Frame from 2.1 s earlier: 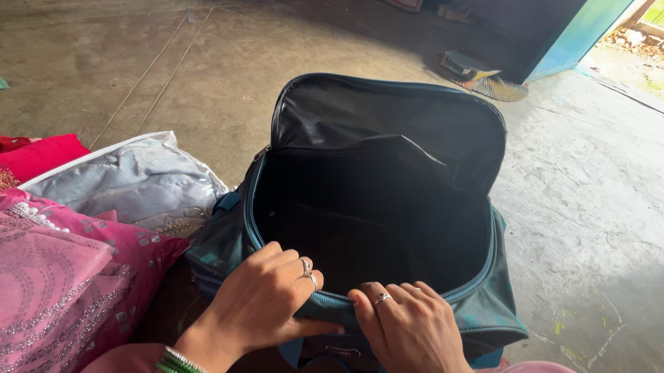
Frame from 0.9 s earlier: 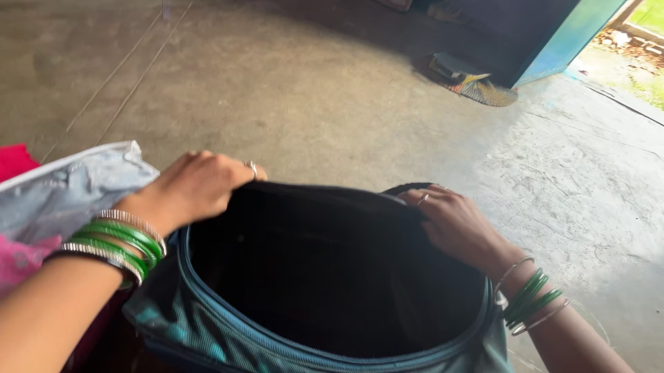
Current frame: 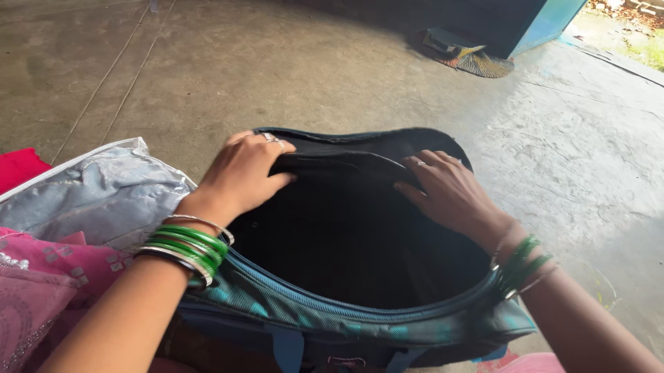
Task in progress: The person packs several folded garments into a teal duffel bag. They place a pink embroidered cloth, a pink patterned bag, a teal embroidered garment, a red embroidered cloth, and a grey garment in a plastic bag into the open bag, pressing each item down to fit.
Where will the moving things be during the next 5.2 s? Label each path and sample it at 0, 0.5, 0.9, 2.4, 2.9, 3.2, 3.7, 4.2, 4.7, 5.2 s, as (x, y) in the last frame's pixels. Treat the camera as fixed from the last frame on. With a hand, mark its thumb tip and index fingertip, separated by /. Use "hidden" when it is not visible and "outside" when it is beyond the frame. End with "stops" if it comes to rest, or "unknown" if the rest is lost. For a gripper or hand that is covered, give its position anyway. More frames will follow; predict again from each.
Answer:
teal duffel bag: (348, 254) (349, 262) (346, 242) (344, 252) (353, 224) stops
left hand: (292, 175)/(294, 148) (282, 191)/(292, 153) outside/(356, 313) outside/(363, 357) (314, 368)/(339, 321) outside/(300, 310) (274, 371)/(281, 297) (241, 360)/(240, 296) outside/(55, 340) outside
right hand: (400, 186)/(407, 162) (430, 203)/(429, 180) (393, 201)/(403, 151) (345, 208)/(328, 160) (376, 246)/(367, 199) (409, 288)/(400, 236) (418, 295)/(412, 265) (344, 331)/(336, 292) (264, 316)/(267, 255) outside

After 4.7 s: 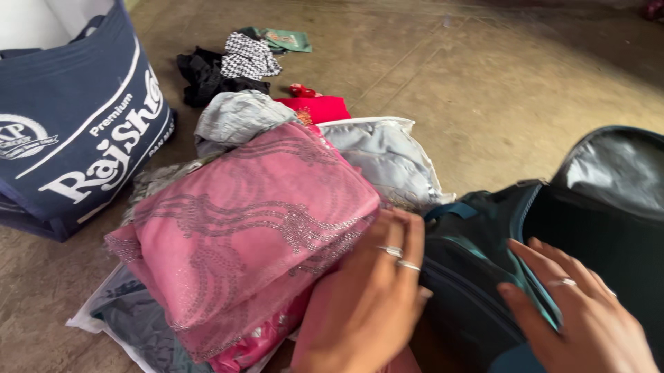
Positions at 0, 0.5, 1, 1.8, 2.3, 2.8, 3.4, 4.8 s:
pink embroidered cloth: (249, 228) (249, 228) (249, 228) (255, 239) (260, 248) (265, 251) (256, 247) (257, 237)
left hand: (424, 290)/(411, 216) (247, 247)/(205, 215) (233, 267)/(180, 234) (172, 271)/(191, 267) (217, 321)/(212, 310) (211, 306)/(199, 292) (178, 258)/(194, 264) (183, 303)/(187, 285)
right hand: (504, 286)/(522, 241) (308, 206)/(308, 158) (313, 208)/(320, 174) (310, 190)/(318, 184) (325, 208)/(336, 188) (324, 201)/(350, 180) (324, 194)/(326, 197) (330, 199)/(325, 201)

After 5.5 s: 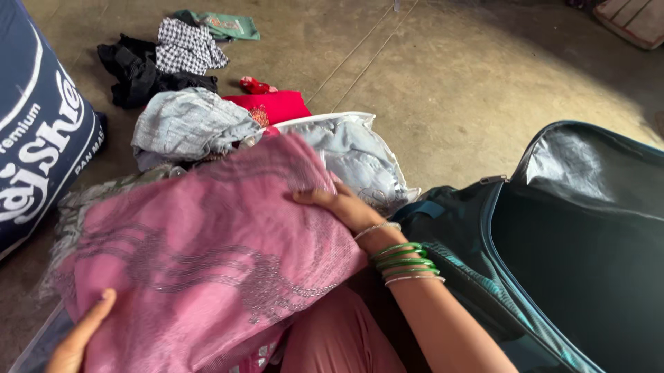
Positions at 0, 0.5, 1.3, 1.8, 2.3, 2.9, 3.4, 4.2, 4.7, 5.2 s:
pink embroidered cloth: (213, 254) (209, 257) (209, 255) (216, 238) (212, 224) (220, 218) (224, 227) (224, 247) (216, 244) (208, 195)
left hand: (110, 327)/(114, 296) (143, 294)/(135, 276) (136, 279)/(129, 267) (151, 264)/(141, 265) (155, 245)/(133, 241) (150, 233)/(136, 236) (154, 248)/(152, 241) (139, 251)/(136, 247) (146, 266)/(130, 274) (149, 233)/(109, 232)
right hand: (300, 196)/(297, 182) (303, 211)/(303, 202) (301, 204)/(313, 192) (296, 195)/(315, 181) (287, 188)/(304, 173) (293, 177)/(321, 168) (303, 189)/(323, 178) (304, 187)/(307, 193) (288, 169)/(317, 158) (286, 130)/(303, 143)

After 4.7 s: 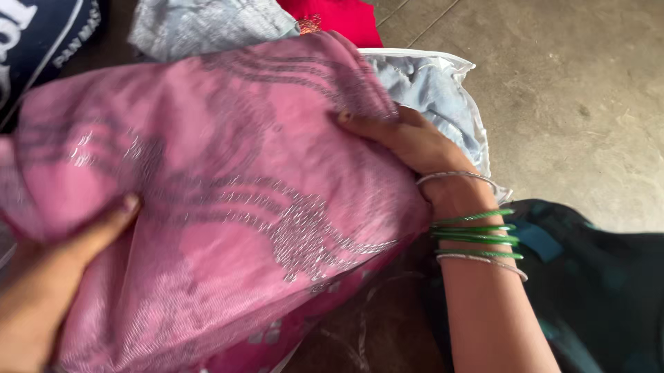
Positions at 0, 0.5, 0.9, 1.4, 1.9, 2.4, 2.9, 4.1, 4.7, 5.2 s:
pink embroidered cloth: (223, 197) (223, 129) (254, 156) (253, 162) (253, 162) (244, 179) (236, 197) (230, 218) (245, 192) (262, 193)
left hand: (127, 202)/(116, 201) (130, 163)/(89, 143) (167, 177)/(135, 188) (168, 200)/(139, 206) (178, 201)/(161, 201) (160, 222)/(156, 228) (177, 222)/(154, 228) (120, 228)/(113, 191) (129, 207)/(146, 190) (164, 225)/(182, 207)
right hand: (344, 121)/(387, 112) (359, 57)/(374, 84) (370, 127)/(404, 116) (360, 151)/(398, 134) (355, 151)/(358, 160) (346, 146)/(349, 163) (324, 177)/(368, 171) (340, 156)/(360, 163) (381, 122)/(377, 142) (390, 139)/(384, 146)

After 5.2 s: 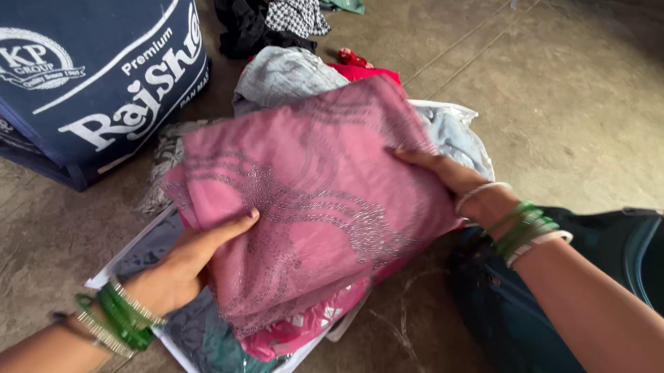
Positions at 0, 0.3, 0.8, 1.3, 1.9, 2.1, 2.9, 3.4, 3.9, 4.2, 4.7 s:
pink embroidered cloth: (311, 197) (308, 196) (308, 205) (301, 207) (391, 224) (494, 233) outside outside outside (655, 341) (598, 328)
left hand: (252, 215)/(251, 212) (237, 200)/(242, 210) (235, 216)/(235, 205) (227, 202)/(222, 185) (295, 178)/(296, 200) (393, 171)/(388, 175) (660, 193)/(650, 182) outside outside/(663, 248) (585, 254)/(555, 241) (524, 252)/(520, 229)
right hand: (397, 155)/(392, 164) (404, 131)/(385, 138) (403, 160)/(398, 180) (393, 163)/(376, 169) (538, 195)/(502, 206) outside/(612, 238) outside outside outside outside outside

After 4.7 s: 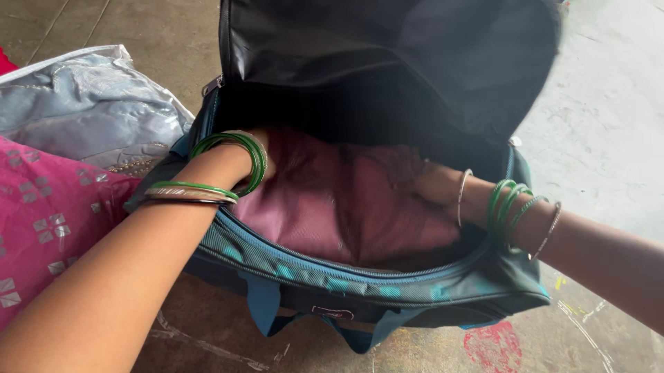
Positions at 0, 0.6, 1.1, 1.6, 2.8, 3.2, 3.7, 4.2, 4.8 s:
pink embroidered cloth: (342, 202) (337, 219) (328, 208) (324, 207) (326, 208) (311, 201) (319, 192) (318, 191) (312, 193)
left hand: (258, 176)/(253, 156) (295, 271)/(303, 184) (276, 273)/(302, 188) (297, 263)/(325, 197) (257, 229)/(253, 184) (254, 229)/(250, 191) (298, 278)/(241, 257) (194, 288)/(234, 282) (200, 290)/(242, 276)
right hand: (398, 186)/(396, 178) (410, 231)/(423, 218) (368, 287)/(364, 195) (340, 292)/(328, 211) (359, 287)/(346, 191) (367, 275)/(342, 190) (277, 275)/(255, 235) (258, 228)/(225, 199) (239, 237)/(217, 211)

